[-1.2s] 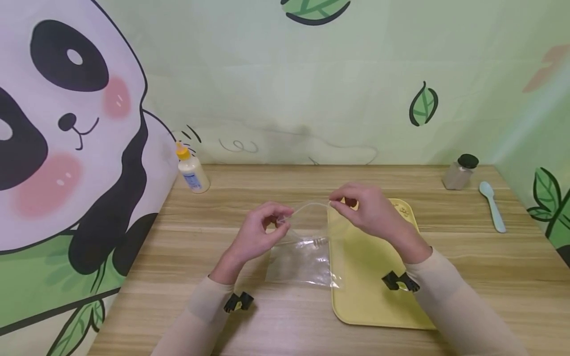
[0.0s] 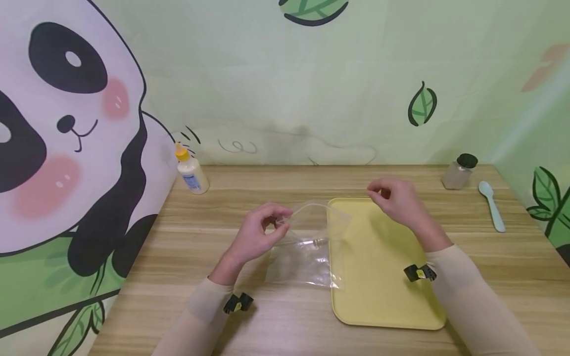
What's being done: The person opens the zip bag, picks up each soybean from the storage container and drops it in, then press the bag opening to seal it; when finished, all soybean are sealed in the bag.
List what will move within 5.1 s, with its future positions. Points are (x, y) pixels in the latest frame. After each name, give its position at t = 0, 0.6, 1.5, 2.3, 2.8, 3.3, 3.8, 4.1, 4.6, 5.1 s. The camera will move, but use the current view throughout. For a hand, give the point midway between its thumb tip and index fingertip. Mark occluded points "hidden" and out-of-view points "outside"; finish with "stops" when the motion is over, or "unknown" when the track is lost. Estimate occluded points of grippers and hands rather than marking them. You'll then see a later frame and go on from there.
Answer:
small soybean: hidden hidden hidden hidden (385, 204) (383, 203) (377, 196) (370, 190) (357, 191) (339, 201)
right hand: (359, 192) (368, 194) (372, 200) (375, 204) (375, 203) (373, 200) (367, 194) (361, 191) (350, 192) (335, 202)

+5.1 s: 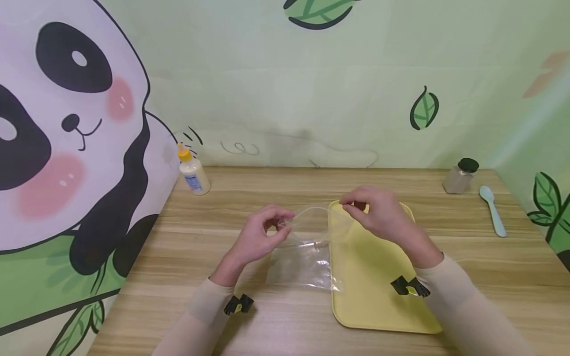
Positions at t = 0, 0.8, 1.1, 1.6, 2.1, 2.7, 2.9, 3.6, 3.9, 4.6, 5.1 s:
small soybean: (341, 204) (332, 211) hidden hidden hidden hidden hidden hidden hidden hidden hidden
right hand: (336, 204) (326, 211) (331, 210) (345, 203) (359, 200) (372, 200) (375, 202) (385, 210) (386, 210) (391, 213) (390, 214)

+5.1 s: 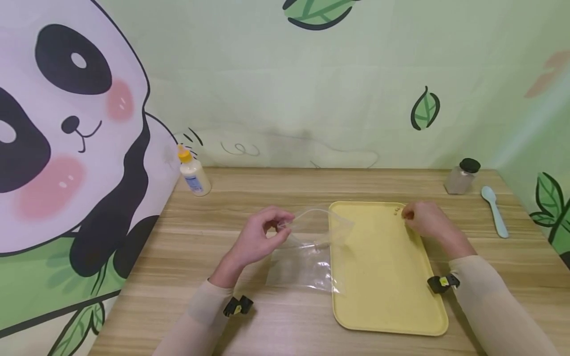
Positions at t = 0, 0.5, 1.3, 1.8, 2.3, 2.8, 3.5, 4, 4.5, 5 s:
small soybean: hidden hidden (401, 218) (398, 214) (395, 209) (389, 203) (371, 192) (342, 196) (327, 212) hidden
right hand: (391, 215) (391, 218) (389, 217) (386, 212) (384, 207) (378, 203) (362, 194) (337, 199) (321, 212) (321, 213)

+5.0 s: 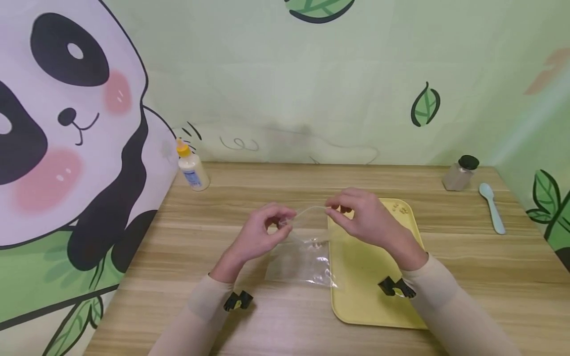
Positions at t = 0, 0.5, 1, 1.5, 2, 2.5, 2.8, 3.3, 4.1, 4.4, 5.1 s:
right hand: (321, 209) (336, 202) (354, 196) (365, 197) (374, 200) (379, 202) (382, 203) (388, 205) (390, 209) stops

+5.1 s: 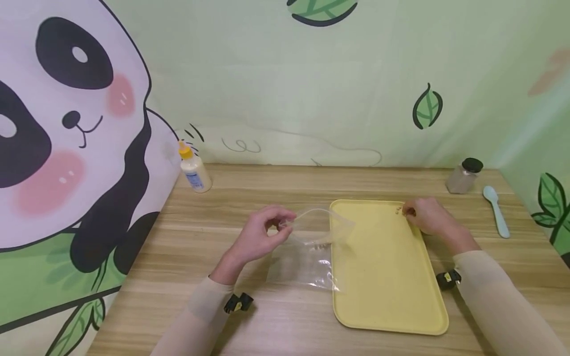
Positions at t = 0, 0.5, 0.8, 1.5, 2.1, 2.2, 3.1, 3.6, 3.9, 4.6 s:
small soybean: (404, 213) (401, 210) (396, 207) (382, 203) (362, 203) (359, 203) (330, 213) hidden hidden hidden
right hand: (392, 212) (389, 209) (384, 206) (372, 203) (355, 203) (351, 203) (324, 213) (327, 211) (335, 205) (356, 200)

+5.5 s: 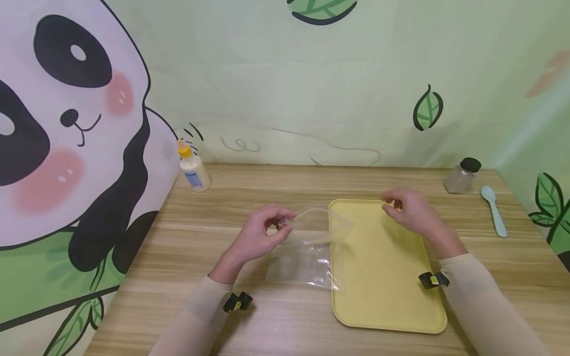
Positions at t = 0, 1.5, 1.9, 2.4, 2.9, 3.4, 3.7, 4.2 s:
right hand: (372, 202) (389, 207) (390, 209) (390, 209) (389, 209) (389, 210) (389, 209) (384, 204)

